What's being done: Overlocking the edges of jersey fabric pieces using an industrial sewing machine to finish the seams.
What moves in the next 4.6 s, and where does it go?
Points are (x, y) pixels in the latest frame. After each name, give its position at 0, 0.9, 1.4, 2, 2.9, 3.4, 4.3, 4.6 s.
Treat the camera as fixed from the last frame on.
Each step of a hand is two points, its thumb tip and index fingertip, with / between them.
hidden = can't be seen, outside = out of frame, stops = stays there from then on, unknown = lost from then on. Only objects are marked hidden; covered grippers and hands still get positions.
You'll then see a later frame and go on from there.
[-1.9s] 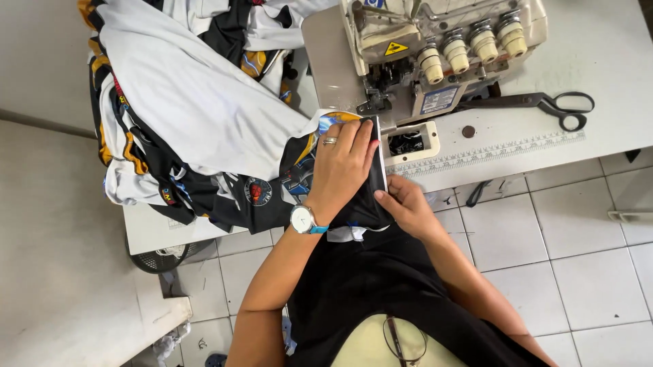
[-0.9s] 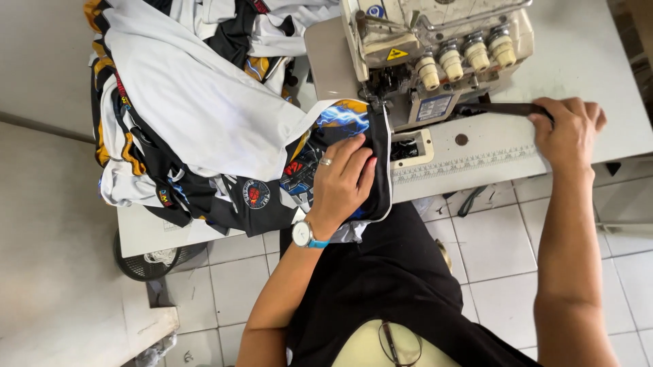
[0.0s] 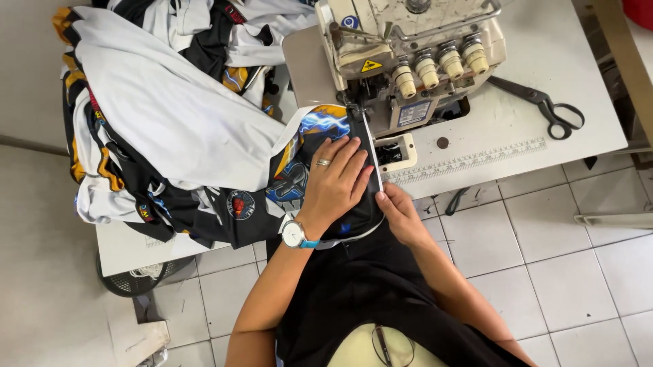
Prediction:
black and white printed jersey: (235, 148) (229, 139) (228, 137) (224, 136) (228, 138) (228, 138) (223, 138) (223, 136)
left hand: (374, 165)/(367, 149) (371, 157)/(366, 148) (364, 141)/(357, 127) (330, 86)/(324, 82) (354, 133)/(345, 123) (349, 125)/(349, 118) (339, 114)/(341, 95) (328, 86)/(330, 63)
right hand: (378, 190)/(370, 200) (371, 173)/(369, 177) (372, 166)/(368, 169) (368, 163)/(366, 161) (372, 175)/(369, 177) (370, 165)/(369, 175) (372, 164)/(364, 170) (366, 163)/(357, 168)

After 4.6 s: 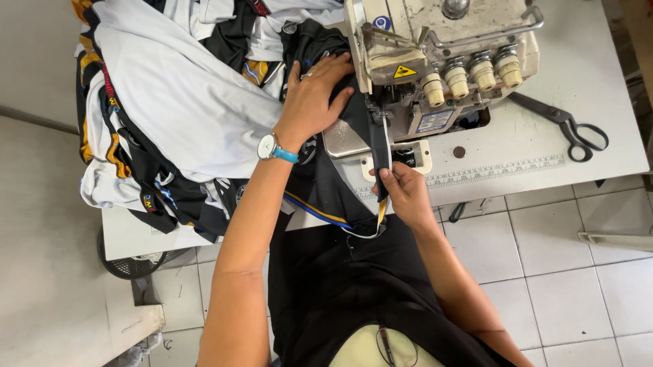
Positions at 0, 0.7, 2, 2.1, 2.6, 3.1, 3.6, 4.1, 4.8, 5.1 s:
black and white printed jersey: (240, 133) (227, 138) (246, 142) (247, 139) (243, 141) (244, 144) (248, 139) (244, 142) (256, 151) (262, 189)
left hand: (351, 89)/(355, 66) (331, 38)/(322, 26) (402, 184)/(392, 149) (399, 178)/(388, 145) (392, 158)/(382, 137) (376, 177)/(378, 166) (379, 185)/(382, 180) (366, 160)/(366, 155) (354, 268)/(350, 269) (359, 227)/(353, 232)
right hand: (383, 170)/(373, 174) (384, 172)/(375, 169) (389, 198)/(384, 189) (387, 192)/(382, 178) (390, 170)/(396, 142) (382, 178)/(419, 139) (385, 192)/(386, 187) (383, 169)/(385, 164) (388, 162)/(385, 165) (371, 188)/(372, 184)

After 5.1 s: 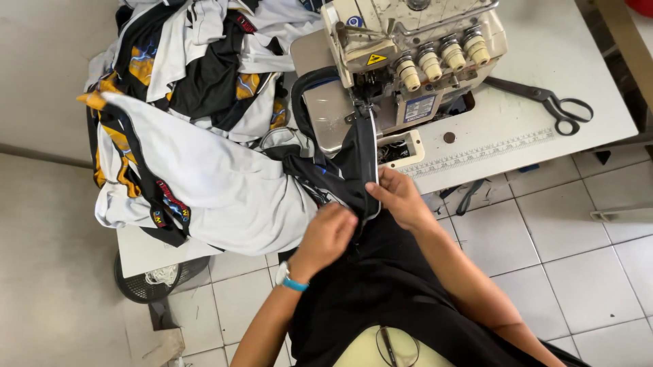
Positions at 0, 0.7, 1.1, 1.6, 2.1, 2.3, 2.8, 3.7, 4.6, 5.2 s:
black and white printed jersey: (260, 194) (257, 194) (260, 192) (257, 197) (260, 195) (260, 192) (261, 197) (263, 191) (254, 197) (288, 206)
left hand: (355, 220)/(350, 225) (352, 186)/(346, 163) (350, 177)/(365, 179) (342, 190)/(326, 166) (339, 200)/(320, 171) (342, 198)/(319, 167) (353, 206)/(347, 178) (363, 177)/(339, 138) (316, 181)/(318, 173) (315, 178)/(304, 173)
right hand: (363, 182)/(364, 178) (369, 205)/(357, 210) (380, 206)/(366, 212) (375, 207)/(364, 203) (382, 210)/(378, 220) (387, 207)/(375, 209) (389, 218)/(382, 225) (389, 176)/(383, 188) (376, 180)/(355, 181) (393, 219)/(394, 230)

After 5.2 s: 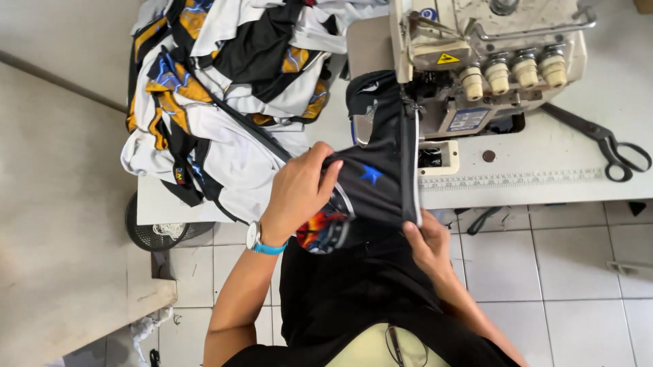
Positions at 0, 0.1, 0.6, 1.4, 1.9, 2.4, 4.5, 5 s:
black and white printed jersey: (306, 189) (310, 189) (314, 180) (283, 171) (282, 169) (281, 169) (266, 161) (268, 163)
left hand: (341, 167)/(331, 160) (345, 176)/(339, 162) (337, 152)/(345, 141) (392, 119)/(397, 100) (386, 86)/(382, 75) (407, 152)/(409, 129) (376, 120)/(376, 94) (357, 117)/(355, 88)
right hand: (408, 225)/(406, 235) (417, 236)/(417, 250) (413, 208)/(408, 219) (412, 158)/(406, 161) (410, 162)/(405, 163) (403, 162)/(398, 164) unknown

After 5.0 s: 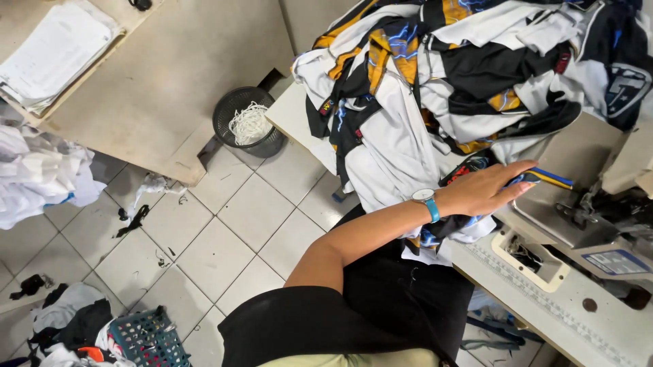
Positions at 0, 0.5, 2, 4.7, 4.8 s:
black and white printed jersey: (408, 158) (407, 163) (392, 181) (458, 300) (422, 279)
black scissors: hidden (611, 300) outside outside outside
left hand: (528, 186)/(536, 162) (566, 206)/(563, 194) (350, 208)/(352, 184) (406, 275)/(415, 262) (433, 297)/(451, 281)

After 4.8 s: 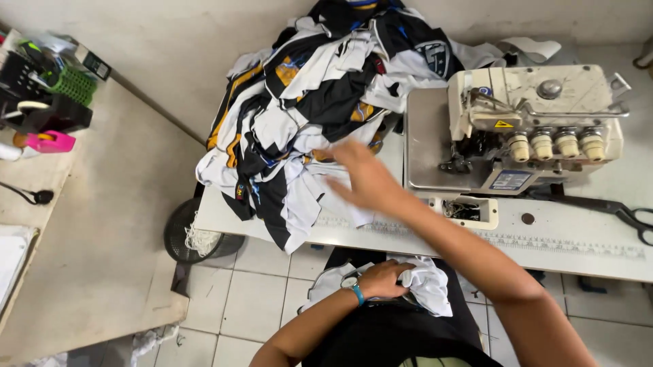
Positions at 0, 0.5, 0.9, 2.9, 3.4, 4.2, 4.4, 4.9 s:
black and white printed jersey: (383, 287) (363, 288) stops
black and white printed jersey: (332, 92) (321, 90) (339, 173) (398, 224) (457, 151) (333, 167) (339, 176) (335, 181)
left hand: (412, 292)/(419, 268) (392, 293)/(377, 292) (360, 263)/(368, 238) (355, 136)/(351, 106) unknown
right hand: (327, 178)/(317, 152) (312, 49)/(315, 34) (389, 294)/(373, 296) unknown

